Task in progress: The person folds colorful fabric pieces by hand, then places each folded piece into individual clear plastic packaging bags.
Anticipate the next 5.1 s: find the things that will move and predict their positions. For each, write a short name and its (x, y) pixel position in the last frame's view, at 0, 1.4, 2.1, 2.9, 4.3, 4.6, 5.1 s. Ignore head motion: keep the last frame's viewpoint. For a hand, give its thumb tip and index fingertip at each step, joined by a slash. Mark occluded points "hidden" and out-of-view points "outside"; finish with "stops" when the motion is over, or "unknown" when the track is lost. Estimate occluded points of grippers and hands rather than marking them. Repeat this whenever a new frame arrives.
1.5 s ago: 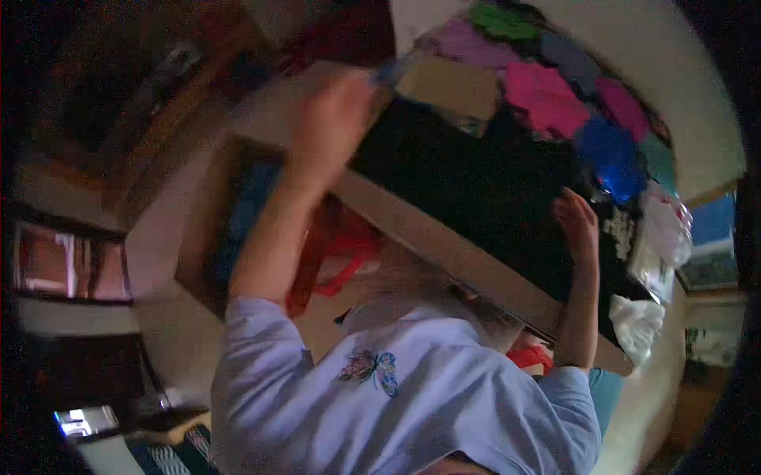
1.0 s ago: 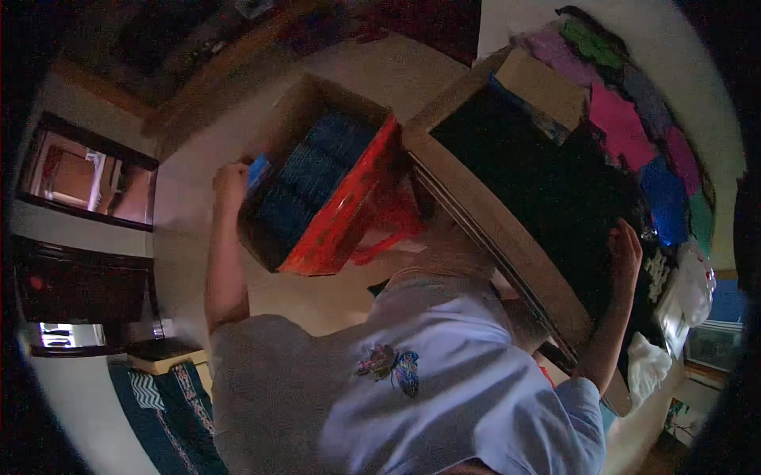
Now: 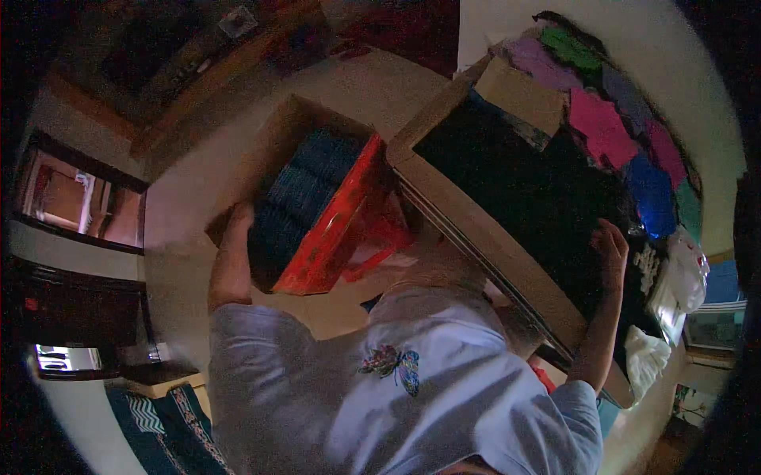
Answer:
pink foil balloon: (601, 128) (601, 128) (674, 127) (584, 214) (580, 225) stops
stack of purple foil balloons: (541, 64) (541, 64) (541, 64) (541, 64) (541, 64) (546, 68) (618, 37)
clear plastic bag: hidden hidden hidden hidden (551, 71) (549, 62) (614, 31)
left hand: (244, 211)/(253, 210) (312, 113)/(310, 115) (604, 159)/(607, 155) (560, 238)/(577, 231) (521, 58)/(516, 61) (548, 40)/(548, 47) (566, 9)/outside
right hand: (606, 227)/(600, 221) (614, 186)/(615, 174) (688, 149)/(690, 148) (592, 232)/(594, 223) (558, 96)/(555, 81) (557, 79)/(555, 63) (662, 46)/(658, 43)

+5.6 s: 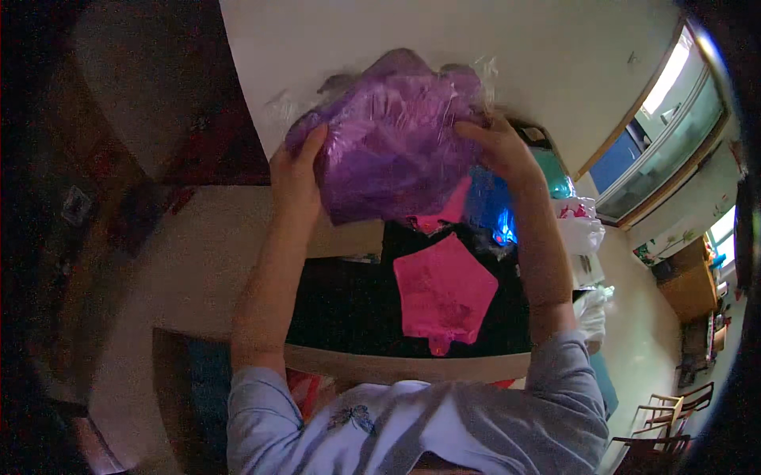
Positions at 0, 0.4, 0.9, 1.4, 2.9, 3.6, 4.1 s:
stack of purple foil balloons: (390, 140) (410, 171) (397, 199) (404, 211) (433, 235) (463, 278) (445, 289)
clear plastic bag: (386, 131) (396, 141) (401, 186) (411, 198) (429, 217) (462, 264) (441, 284)
left hand: (321, 125)/(316, 118) (423, 151)/(381, 146) (392, 127)/(364, 152) (375, 140)/(367, 168) (345, 196)/(331, 200) (251, 209)/(260, 215) (380, 271)/(388, 243)
right hand: (453, 122)/(444, 108) (410, 169)/(404, 162) (413, 193)/(407, 175) (420, 198)/(416, 180) (470, 214)/(467, 211) (513, 247)/(510, 234) (486, 283)/(481, 256)

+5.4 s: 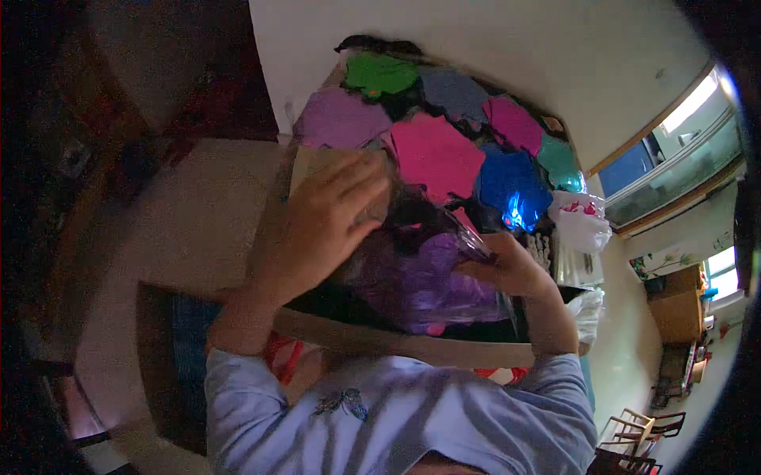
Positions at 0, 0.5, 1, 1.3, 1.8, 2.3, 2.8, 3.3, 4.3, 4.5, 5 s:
stack of purple foil balloons: (430, 275) (417, 282) (412, 282) (414, 287) (415, 293) (402, 303) (395, 311) (415, 298) (409, 311) (421, 265) (424, 175)
clear plastic bag: (430, 273) (414, 279) (405, 282) (407, 288) (404, 292) (387, 305) (369, 316) (376, 310) (365, 319) (399, 270) (401, 174)
left hand: (379, 232)/(391, 190) (396, 257)/(412, 216) (398, 246)/(390, 252) (406, 249)/(405, 259) (407, 246)/(414, 258) (411, 267)/(408, 277) (413, 283)/(416, 284) (409, 285)/(410, 286) (407, 287)/(399, 293) (390, 240)/(397, 234) (356, 215)/(354, 194)
right hand: (459, 270)/(449, 254) (447, 285)/(437, 262) (453, 273)/(442, 257) (457, 253)/(448, 237) (462, 253)/(450, 251) (441, 302)/(437, 270) (431, 332)/(407, 304) (445, 286)/(429, 263) (446, 304)/(425, 282) (481, 244)/(471, 219) (501, 165)/(498, 147)

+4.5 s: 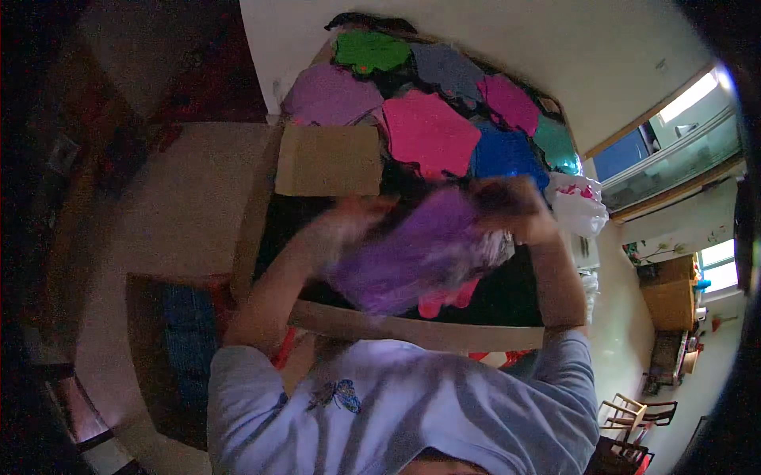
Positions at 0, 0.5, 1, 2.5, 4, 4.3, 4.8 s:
stack of purple foil balloons: (416, 247) (417, 151) (429, 28) (374, 23) (342, 78) (349, 88) (349, 88)
clear plastic bag: (392, 252) (395, 149) (340, 119) (231, 210) hidden hidden hidden
purple foil balloon: hidden hidden hidden hidden hidden (338, 85) (403, 50)
left hand: (383, 220)/(390, 213) (346, 194)/(344, 171) (270, 138)/(276, 140) (237, 141)/(238, 144) (321, 114)/(324, 97) (302, 114)/(307, 107) (311, 80)/(315, 68)
right hand: (481, 225)/(470, 199) (502, 142)/(498, 124) (502, 74)/(507, 61) (413, 19)/(418, 15) (365, 118)/(353, 105) (352, 115)/(349, 114) (440, 30)/(443, 18)

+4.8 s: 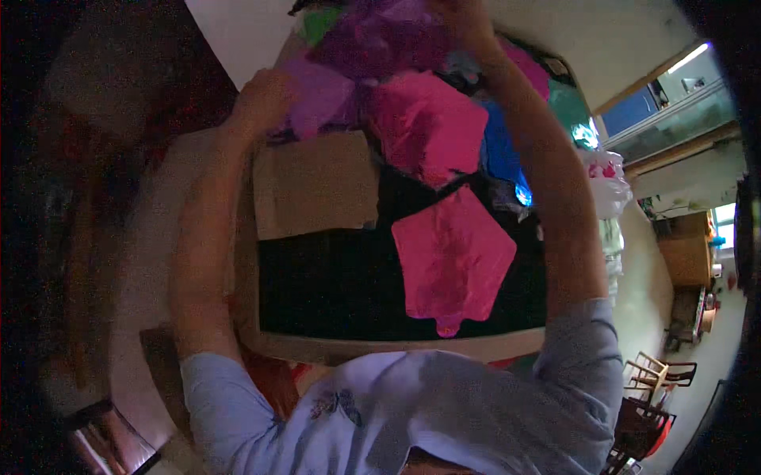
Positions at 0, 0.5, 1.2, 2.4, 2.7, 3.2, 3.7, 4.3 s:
purple foil balloon: (383, 38) outside (351, 28) hidden hidden (439, 36) (437, 34) hidden
green foil balloon: (321, 24) (321, 24) hidden (461, 19) (519, 22) hidden hidden hidden
left hand: (282, 93)/(285, 77) (331, 57)/(333, 50) (338, 52)/(342, 48) (337, 53)/(345, 42) (376, 50)/(387, 41) (417, 66)/(420, 64) (422, 54)/(419, 48) (418, 63)/(416, 46)
right hand: (424, 9)/outside outside (355, 48)/(349, 42) outside outside/(532, 5) (434, 64)/(427, 54) (435, 61)/(432, 57) outside/(562, 6)

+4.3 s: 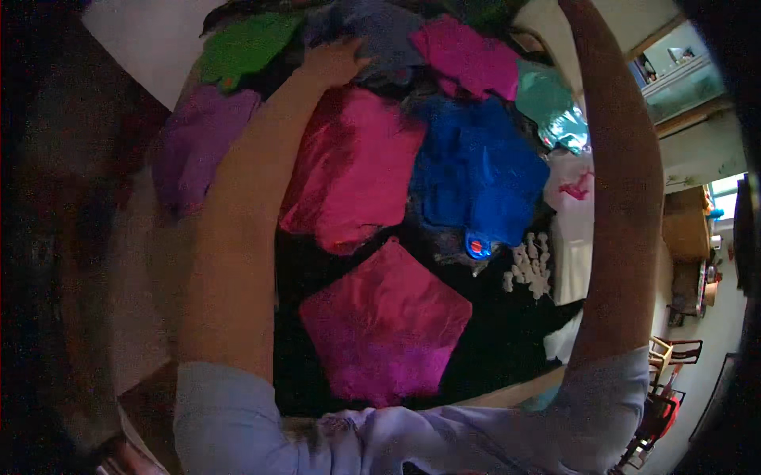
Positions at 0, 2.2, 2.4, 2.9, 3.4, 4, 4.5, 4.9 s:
purple foil balloon: hidden (596, 57) (592, 75) (577, 125) (569, 125) hidden hidden hidden
magenta foil balloon: (467, 57) (467, 57) (630, 87) hidden hidden (653, 207) (599, 296) hidden
teal foil balloon: (551, 102) (551, 102) (551, 102) hidden hidden (608, 121) (555, 173) (608, 256)
left hand: (371, 61)/(368, 39) (455, 92)/(472, 74) (432, 89)/(450, 73) (552, 178)/(551, 171) (553, 155)/(548, 143) (467, 99)/(473, 80) (354, 342)/(359, 326) (365, 420)/(367, 410)
right hand: outside (626, 4)/(628, 7) (681, 42)/(674, 40) (567, 163)/(558, 153) (556, 169)/(553, 161) (670, 95)/(664, 76) (690, 182)/(661, 163) unknown

